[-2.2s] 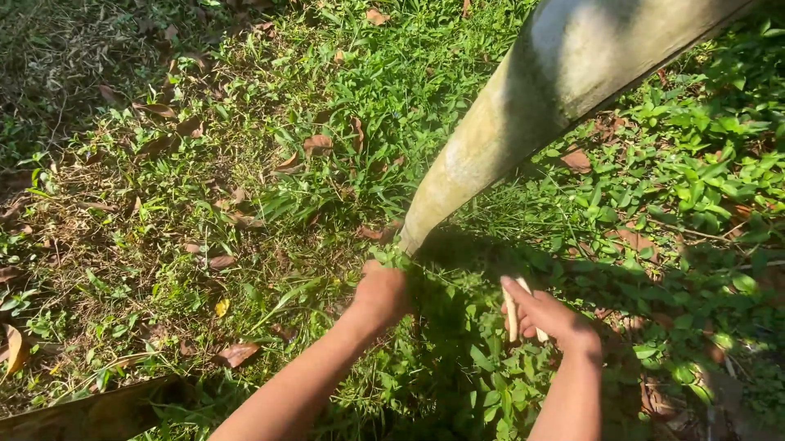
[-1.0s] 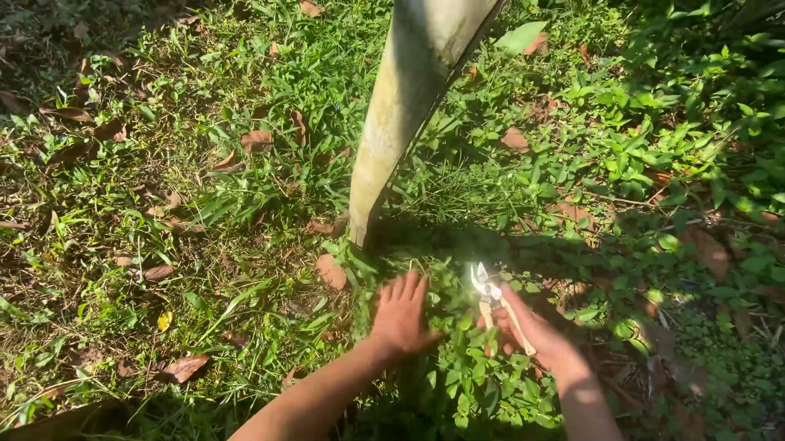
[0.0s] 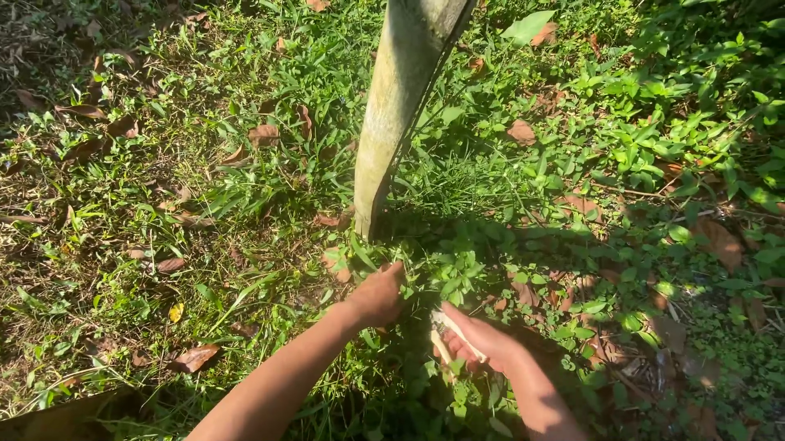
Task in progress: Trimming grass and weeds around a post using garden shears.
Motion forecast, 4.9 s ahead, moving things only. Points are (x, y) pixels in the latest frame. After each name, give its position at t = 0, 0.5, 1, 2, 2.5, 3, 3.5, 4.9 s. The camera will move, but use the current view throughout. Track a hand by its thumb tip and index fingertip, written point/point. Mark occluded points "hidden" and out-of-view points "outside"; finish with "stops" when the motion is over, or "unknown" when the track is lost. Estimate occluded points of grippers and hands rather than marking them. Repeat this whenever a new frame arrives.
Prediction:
cream-handled garden shears: (446, 331) (447, 320) (421, 315) (415, 320) (415, 335) (470, 295) (449, 314) (383, 316)
bunch of leafy green weeds: (392, 260) (391, 258) (367, 253) (364, 254) (339, 254) hidden hidden hidden
left hand: (398, 299)/(399, 277) (421, 299)/(407, 274) (382, 283)/(389, 272) (373, 279)/(378, 279) (314, 266)/(322, 271) (314, 252)/(301, 247) (376, 276)/(374, 271) (346, 269)/(332, 256)
right hand: (449, 307)/(442, 355) (447, 297)/(438, 332) (419, 291)/(414, 328) (413, 293)/(406, 340) (410, 315)/(424, 359) (471, 272)/(458, 315) (456, 295)/(449, 334) (372, 280)/(383, 321)

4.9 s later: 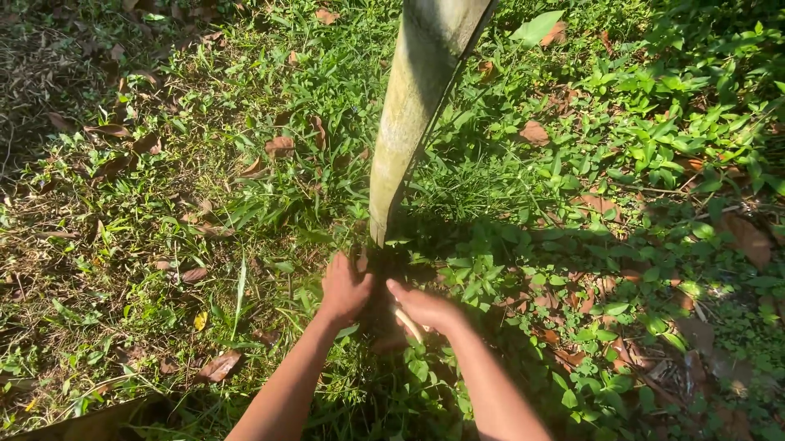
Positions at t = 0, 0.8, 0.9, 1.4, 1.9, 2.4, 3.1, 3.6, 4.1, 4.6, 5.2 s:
cream-handled garden shears: (404, 317) (417, 294) (413, 289) (409, 298) (400, 297) (444, 312) (532, 285) (519, 328) (468, 298) (466, 288) (468, 316)
bunch of grass and weeds: (341, 243) (348, 239) (346, 239) (326, 250) (312, 257) (371, 244) hidden hidden hidden hidden hidden
bunch of leafy green weeds: hidden hidden hidden hidden hidden hidden hidden hidden (426, 236) (418, 238) (409, 241)
left hand: (366, 270)/(351, 257) (371, 270)/(367, 265) (371, 266)/(370, 262) (352, 267)/(353, 281) (342, 270)/(345, 284) (394, 280)/(381, 265) (326, 328)/(330, 294) (468, 281)/(470, 263) (440, 249)/(438, 247) (428, 252)/(429, 248) (413, 272)/(416, 266)
right hand: (391, 281)/(403, 322) (405, 261)/(412, 275) (408, 267)/(427, 310) (401, 266)/(415, 309) (391, 267)/(388, 299) (443, 296)/(456, 341) (558, 268)/(517, 294) (529, 309)/(505, 349) (471, 274)/(457, 299) (473, 261)/(464, 295) (474, 290)/(460, 341)

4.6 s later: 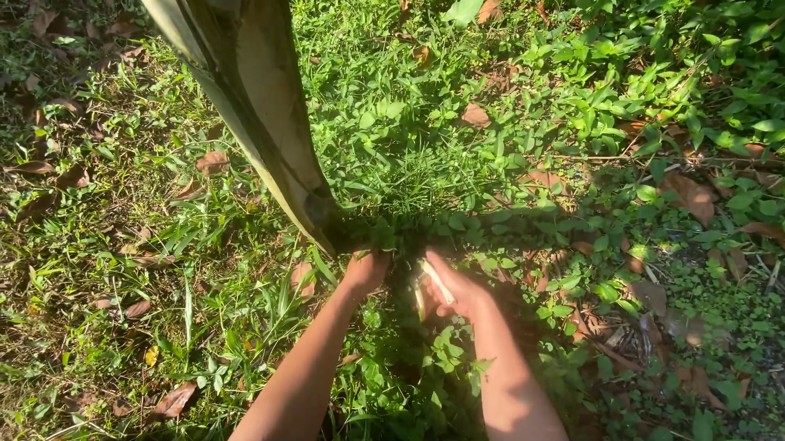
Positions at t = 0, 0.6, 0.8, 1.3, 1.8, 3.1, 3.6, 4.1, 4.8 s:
cream-handled garden shears: (426, 279) (428, 307) (423, 308) (426, 303) (415, 279) (397, 290) (405, 299) (459, 251) (469, 221)
bunch of leafy green weeds: (375, 236) (370, 240) (371, 242) (370, 242) (362, 242) (354, 276) hidden hidden hidden
left hand: (387, 249)/(388, 244) (378, 271)/(380, 264) (382, 267)/(382, 260) (380, 261)/(375, 259) (372, 258)/(367, 258) (362, 293)/(363, 292) (401, 277)/(403, 265) (401, 263)/(399, 257) (410, 237)/(411, 234)
right hand: (429, 251)/(426, 286) (430, 280)/(424, 333) (424, 279)/(417, 312) (435, 275)/(426, 316) (416, 251)/(418, 285) (393, 255)/(397, 284) (403, 267)/(415, 280) (450, 222)/(464, 262) (460, 198)/(470, 233)

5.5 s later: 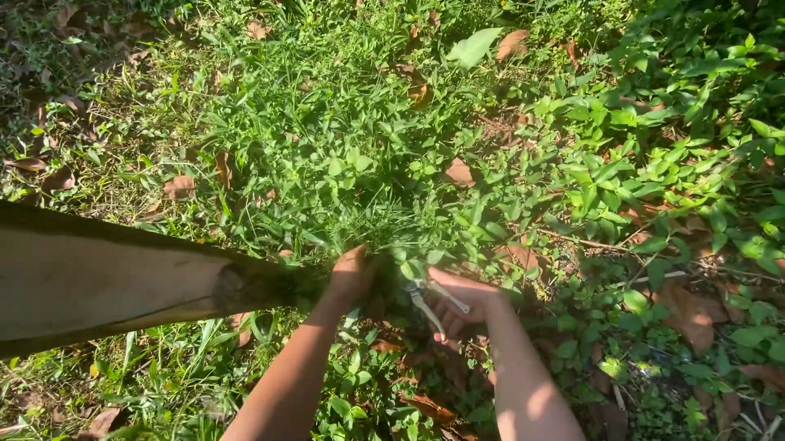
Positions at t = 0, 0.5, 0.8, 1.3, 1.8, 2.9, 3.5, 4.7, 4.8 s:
cream-handled garden shears: (427, 296) (417, 315) (413, 310) (415, 322) (402, 319) (406, 312) (394, 315) (386, 294) (387, 291)
left hand: (381, 259)/(371, 242) (391, 264)/(381, 251) (389, 262)/(381, 249) (381, 266)/(375, 251) (374, 267)/(367, 251) (363, 260)/(356, 247) (356, 252)/(347, 247) (355, 257)/(352, 255) (353, 263)/(351, 254)
right hand: (433, 268)/(424, 314) (420, 285)/(409, 307) (425, 284)/(403, 316) (424, 292)/(414, 322) (410, 290)/(399, 303) (412, 282)/(400, 310) (403, 281)/(405, 283) (399, 267)/(379, 290) (397, 266)/(387, 292)

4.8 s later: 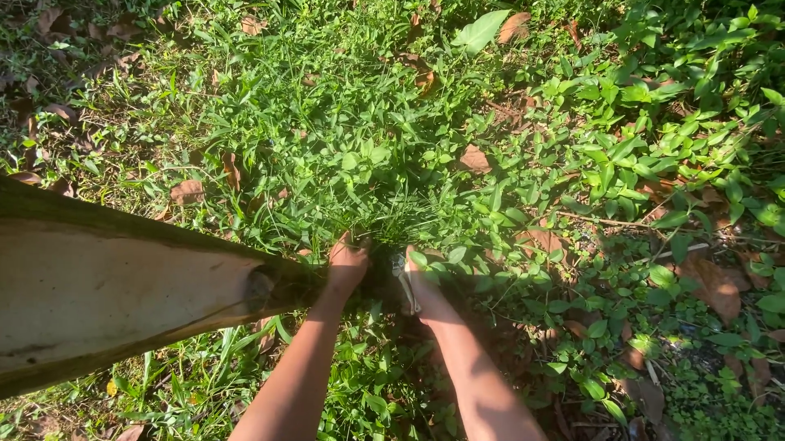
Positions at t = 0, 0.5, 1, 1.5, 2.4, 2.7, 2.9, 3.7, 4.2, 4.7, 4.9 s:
cream-handled garden shears: (402, 276) (404, 276) (411, 282) (414, 291) (460, 282) (500, 282) (513, 267) (468, 266) (468, 292) (461, 303) (463, 230)
left hand: (367, 250)/(365, 241) (367, 238)/(361, 238) (358, 247)/(354, 240) (355, 250)/(359, 244) (412, 262)/(390, 224) (454, 365)/(433, 354) (465, 366)/(460, 361) (463, 257)/(459, 266) (409, 223)/(413, 225) (428, 220)/(425, 220) (413, 252)/(407, 261)
right hand: (411, 250)/(402, 277) (422, 255)/(402, 267) (419, 265)/(398, 288) (426, 265)/(404, 297) (471, 254)/(445, 296) (514, 254)/(479, 294) (521, 239)/(496, 269) (477, 259)/(445, 286) (468, 306)/(461, 298) (453, 293)/(453, 312) (458, 225)/(457, 235)

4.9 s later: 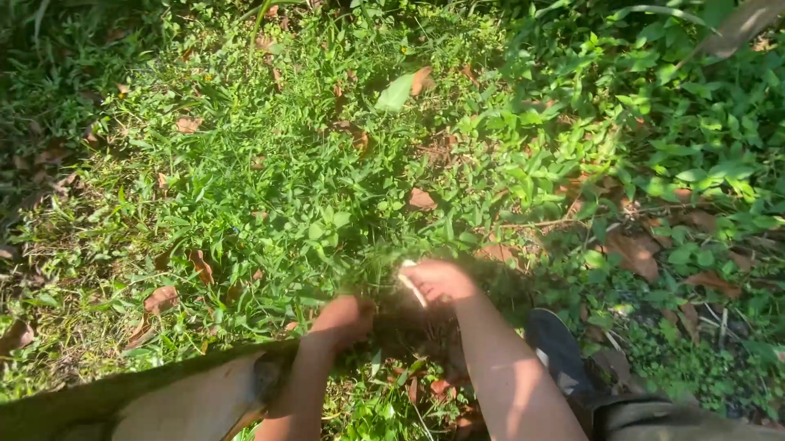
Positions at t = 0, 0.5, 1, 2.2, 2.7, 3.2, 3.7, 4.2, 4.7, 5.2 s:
cream-handled garden shears: (407, 278) (387, 240) (374, 208) (391, 302) (391, 293) (402, 320) (426, 256) (368, 277) (366, 273) (341, 264)
left hand: (366, 312)/(362, 321) (392, 298)/(395, 282) (338, 293)/(345, 271) (346, 296)/(343, 292) (332, 283)/(337, 284) (332, 272)/(329, 271) (336, 270)/(335, 255) (302, 273)/(293, 267) (294, 276)/(289, 273) (295, 283)/(283, 276)
right hand: (402, 274)/(403, 284) (378, 238)/(384, 246) (371, 203)/(370, 215) (387, 279)/(383, 306) (388, 270)/(382, 302) (389, 300)/(417, 329) (426, 239)/(429, 274) (365, 256)/(372, 290) (350, 261)/(370, 283) (330, 250)/(354, 271)

